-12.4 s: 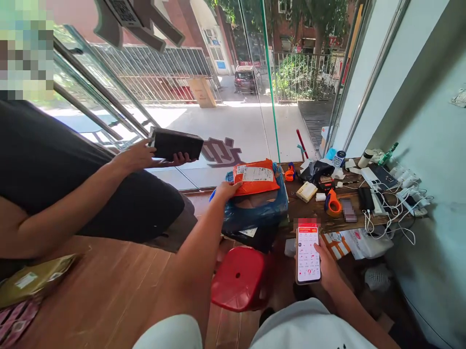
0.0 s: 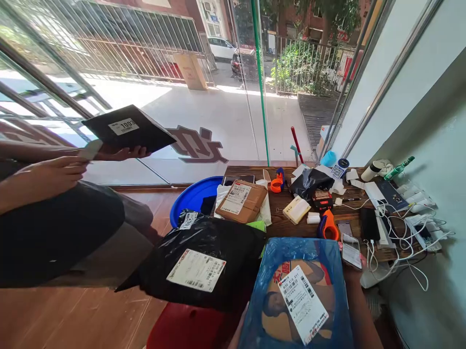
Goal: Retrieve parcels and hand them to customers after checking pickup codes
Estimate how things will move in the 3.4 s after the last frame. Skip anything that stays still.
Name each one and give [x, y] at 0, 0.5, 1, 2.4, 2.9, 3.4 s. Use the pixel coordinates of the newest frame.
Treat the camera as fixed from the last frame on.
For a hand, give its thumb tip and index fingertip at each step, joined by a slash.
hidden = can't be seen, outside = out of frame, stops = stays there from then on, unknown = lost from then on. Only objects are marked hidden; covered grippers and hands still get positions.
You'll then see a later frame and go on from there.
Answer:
smartphone: hidden [346, 242] [355, 236] hidden [319, 324] [242, 299]
blue wrapped parcel: hidden [299, 280] [306, 262] [303, 284] stops
black plastic mailer bag: [200, 264] [200, 264] [200, 264] [222, 223] [266, 224] hidden

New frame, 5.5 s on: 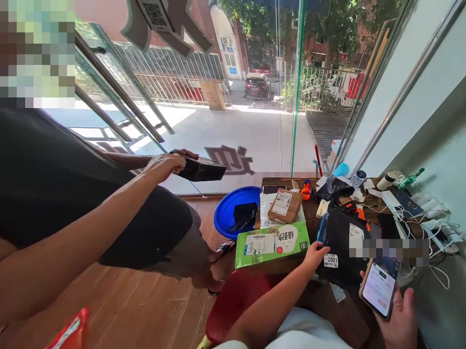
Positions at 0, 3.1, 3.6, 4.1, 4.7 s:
smartphone: [380, 282] [375, 290] [373, 276] [285, 270] [259, 270]
black plastic mailer bag: [347, 246] [341, 264] stops
small brown cardboard box: [285, 206] [319, 190] [350, 236] stops
left hand: [329, 250]/[325, 247] [318, 199]/[301, 182] [343, 243]/[329, 223] [232, 302]/[232, 295] [219, 327]/[222, 317]
right hand: [407, 284]/[386, 271] [404, 292]/[377, 277] [401, 281]/[374, 265] [290, 249]/[278, 262] [257, 249]/[251, 266]

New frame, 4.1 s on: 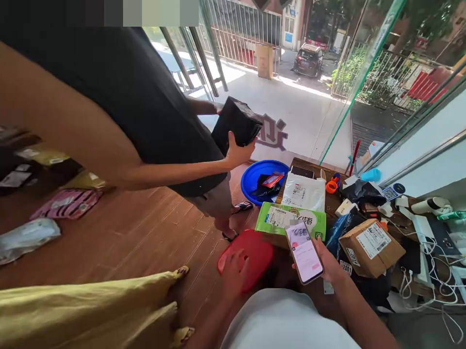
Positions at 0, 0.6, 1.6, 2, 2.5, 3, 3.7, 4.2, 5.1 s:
smartphone: [304, 252] [283, 242] [282, 242] [281, 254] [293, 258] [296, 264] [310, 266] [311, 268] [311, 271]
left hand: [247, 255]/[247, 250] [234, 271]/[236, 264] [234, 270]/[238, 263] [252, 246]/[262, 242] [280, 235]/[283, 243] [290, 239]/[289, 249] [299, 283]/[311, 253] [304, 292]/[311, 252] [311, 290]/[310, 255]
right hand: [316, 237]/[298, 242] [287, 224]/[275, 235] [288, 222]/[274, 234] [292, 237]/[276, 239] [307, 246]/[289, 240] [310, 254]/[294, 249] [325, 261]/[312, 247] [313, 289]/[314, 252] [317, 286]/[314, 254]

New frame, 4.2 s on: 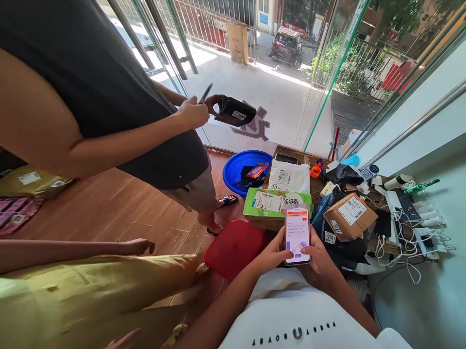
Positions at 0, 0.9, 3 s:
smartphone: [297, 236] [297, 239] [306, 242]
left hand: [292, 255]/[297, 225] [298, 253]/[296, 227] [296, 221]/[298, 220]
right hand: [299, 251]/[299, 223] [303, 248]/[300, 225] [319, 234]/[303, 232]

